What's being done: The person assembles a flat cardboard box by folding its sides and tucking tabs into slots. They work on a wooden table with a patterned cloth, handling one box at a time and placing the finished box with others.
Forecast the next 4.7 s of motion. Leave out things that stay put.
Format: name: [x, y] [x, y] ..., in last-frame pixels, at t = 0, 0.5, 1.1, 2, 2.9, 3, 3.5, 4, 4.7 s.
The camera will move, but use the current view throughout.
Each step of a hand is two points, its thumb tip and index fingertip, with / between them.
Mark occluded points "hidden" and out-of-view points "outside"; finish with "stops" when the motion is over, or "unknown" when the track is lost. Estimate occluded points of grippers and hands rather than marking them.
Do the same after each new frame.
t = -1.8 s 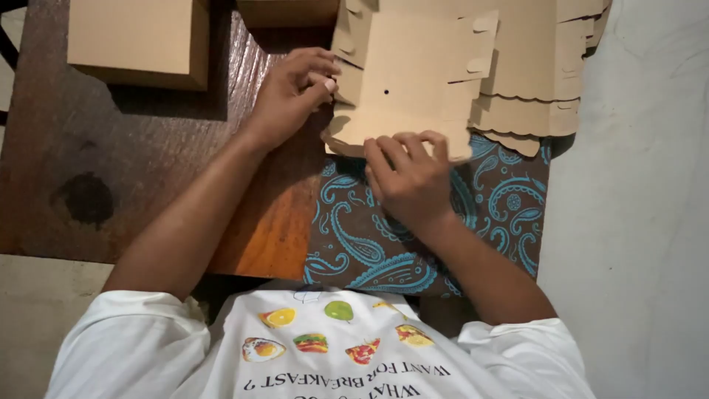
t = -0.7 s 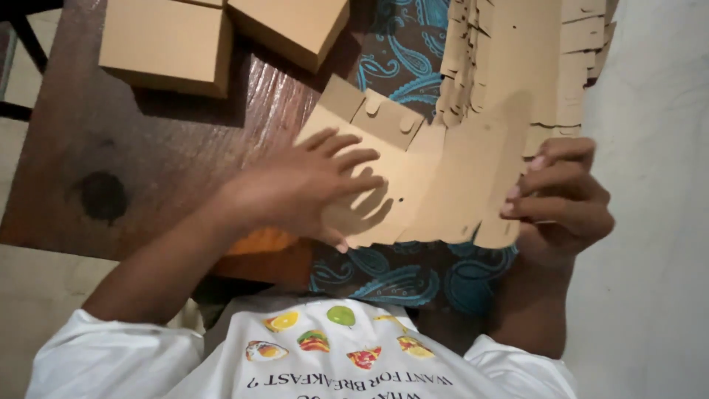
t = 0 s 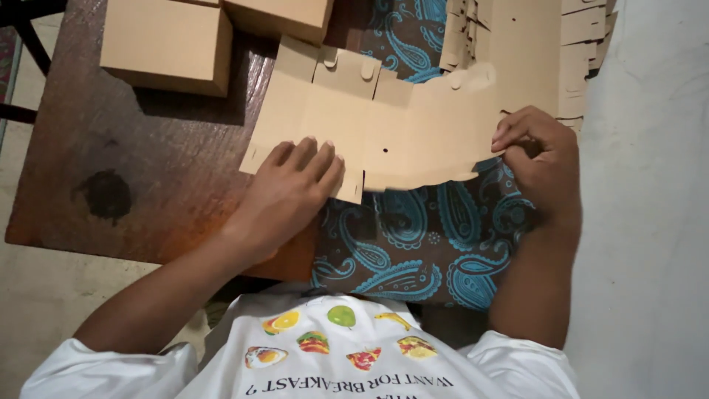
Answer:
flat cardboard box blank: [371, 124] [350, 131] [337, 121] [325, 119] [316, 122] [317, 124] [375, 117] [342, 120] [342, 119]
assembled cardboard box: [279, 14] [279, 14] [279, 14] [279, 14] [275, 12] [276, 13] [150, 84] [147, 135] [158, 113]
left hand: [307, 193]/[336, 160] [303, 183]/[311, 165] [393, 203]/[406, 181] [414, 214]/[416, 190] [408, 207]/[404, 187] [407, 209]/[404, 188] [409, 192]/[406, 184] [418, 193]/[424, 178] [422, 203]/[418, 178]
right hand: [515, 152]/[497, 152] [482, 171]/[462, 163] [430, 203]/[424, 182] [362, 57]/[362, 33] [312, 1]/outside [314, 2]/outside [216, 100]/[196, 34] [194, 183]/[173, 93] [200, 177]/[191, 120]

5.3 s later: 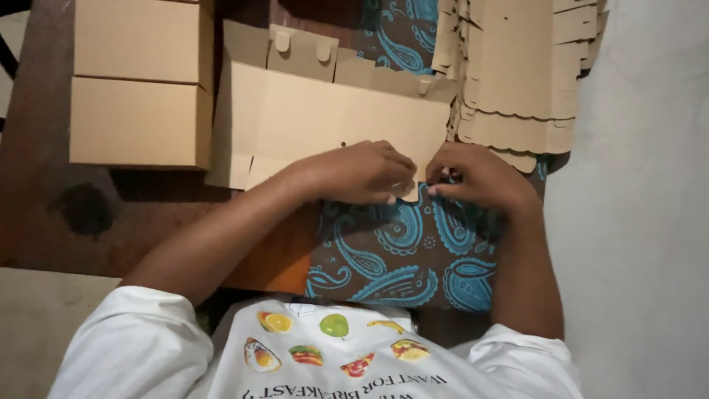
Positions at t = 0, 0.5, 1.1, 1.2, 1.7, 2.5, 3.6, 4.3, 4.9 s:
flat cardboard box blank: [332, 116] [335, 119] [336, 119] [338, 118] [338, 115] [345, 111] [343, 109] [344, 107] [340, 113]
left hand: [395, 198]/[405, 187] [399, 191]/[417, 176] [400, 191]/[417, 175] [401, 188]/[411, 175] [354, 171]/[366, 166] [351, 159]/[354, 157] [371, 168]/[376, 166] [370, 169]/[374, 163] [351, 163]/[370, 165]
right hand: [433, 194]/[431, 185] [428, 179]/[435, 170] [441, 183]/[439, 172] [446, 186]/[439, 172] [395, 193]/[389, 181] [408, 195]/[404, 182] [390, 171]/[409, 168] [402, 180]/[415, 156] [415, 175]/[416, 160]

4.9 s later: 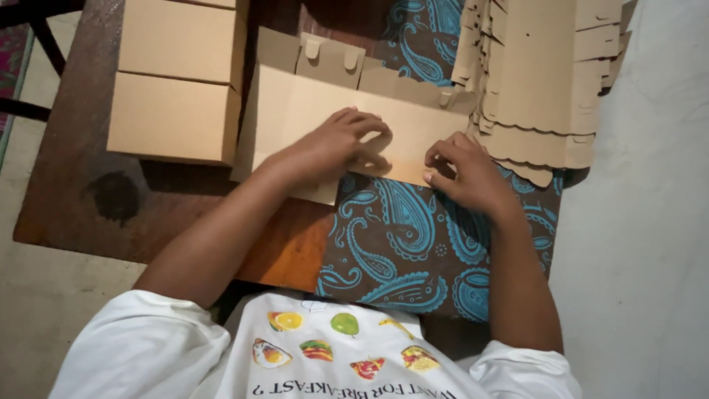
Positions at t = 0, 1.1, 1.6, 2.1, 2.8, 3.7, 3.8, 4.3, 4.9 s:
flat cardboard box blank: [357, 116] [363, 123] [390, 112] [434, 115] [428, 125] [424, 124] [424, 123] [423, 129] [423, 132]
left hand: [365, 166]/[383, 168] [368, 175]/[363, 176] [369, 129]/[371, 131] [386, 146]/[397, 123] [360, 194]/[369, 168] [365, 173]/[360, 153] [367, 172]/[363, 144] [360, 174]/[369, 160] [366, 181]/[379, 153]
right hand: [427, 181]/[428, 166] [383, 183]/[371, 158] [549, 210]/[568, 181] [559, 162]/[553, 149] [420, 187]/[408, 166] [414, 171]/[416, 162] [408, 172]/[408, 151] [405, 183]/[400, 155] [393, 178]/[388, 158]

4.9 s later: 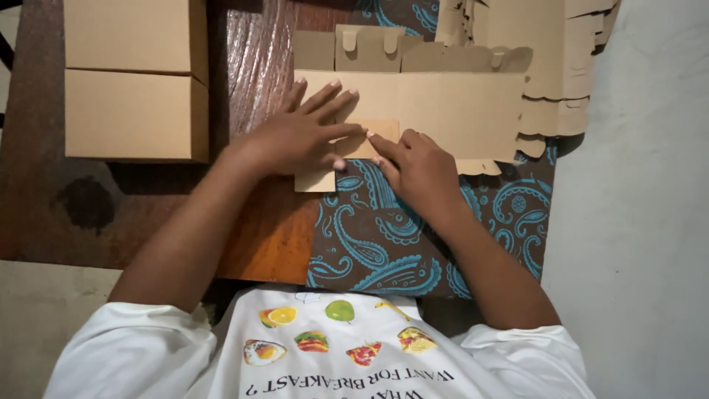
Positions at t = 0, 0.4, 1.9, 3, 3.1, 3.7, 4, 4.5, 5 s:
left hand: [350, 166]/[363, 134] [312, 197]/[342, 129] [317, 161]/[325, 39] [346, 144]/[334, 99] [347, 146]/[331, 102] [357, 142]/[331, 59] [352, 140]/[348, 79] [353, 142]/[348, 87] [357, 123]/[352, 97]
right hand: [379, 160]/[372, 138] [376, 159]/[372, 138] [377, 162]/[370, 137] [369, 166]/[371, 142] [362, 166]/[379, 153] [350, 102]/[350, 67] [340, 133]/[348, 91] [360, 125]/[356, 98] [404, 97]/[402, 80]

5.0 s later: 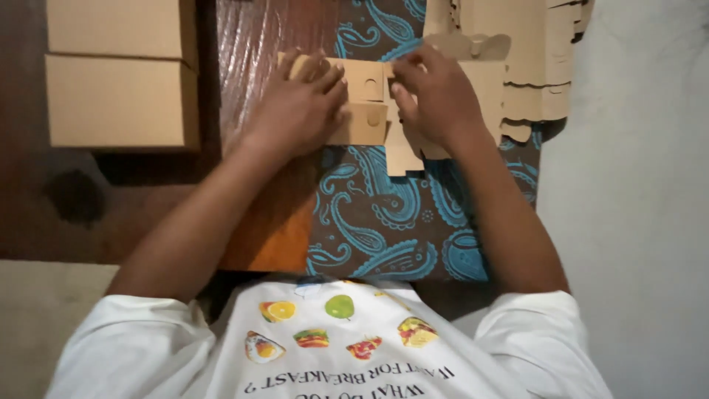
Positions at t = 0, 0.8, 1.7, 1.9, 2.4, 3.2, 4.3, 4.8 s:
flat cardboard box blank: [392, 102] [393, 105] [398, 107] [397, 107] [394, 110] [390, 112] [387, 116] [379, 128]
left hand: [353, 112]/[347, 87] [354, 115]/[358, 70] [354, 115]/[358, 70] [354, 114]/[359, 70] [349, 115]/[358, 68] [347, 115]/[356, 69] [345, 123]/[351, 70] [302, 88]/[292, 94]
right hand: [398, 86]/[396, 70] [404, 79]/[404, 48] [420, 128]/[439, 78] [410, 134]/[432, 82] [472, 75]/[493, 36] [481, 114]/[478, 101] [502, 103]/[505, 91] [531, 92]/[549, 71]

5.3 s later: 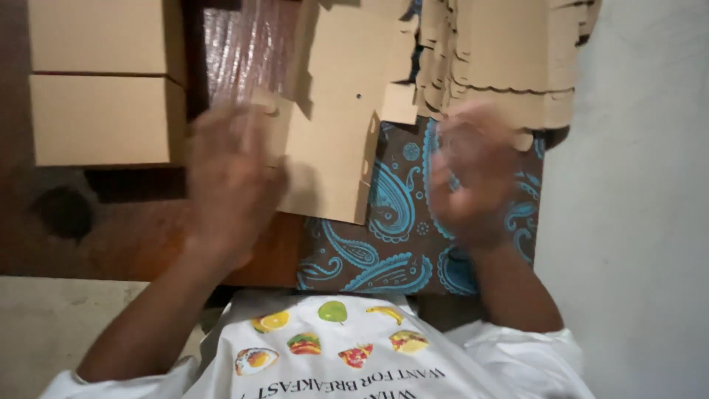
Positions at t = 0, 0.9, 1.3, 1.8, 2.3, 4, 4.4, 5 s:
flat cardboard box blank: [338, 105] [333, 125] [335, 127] [329, 122] stops
assembled cardboard box: [105, 120] [105, 120] [105, 120] [105, 120] [105, 120] [105, 120] [97, 122] [92, 108]
left hand: [275, 161]/[263, 106] [338, 171]/[336, 121] [344, 117]/[350, 102] [304, 34]/[304, 35] [283, 15]/[303, 2] [275, 1]/[263, 0] [150, 35]/outside [202, 30]/outside
right hand: [444, 156]/[444, 130] [402, 154]/[400, 128] [386, 76]/[373, 58] unknown

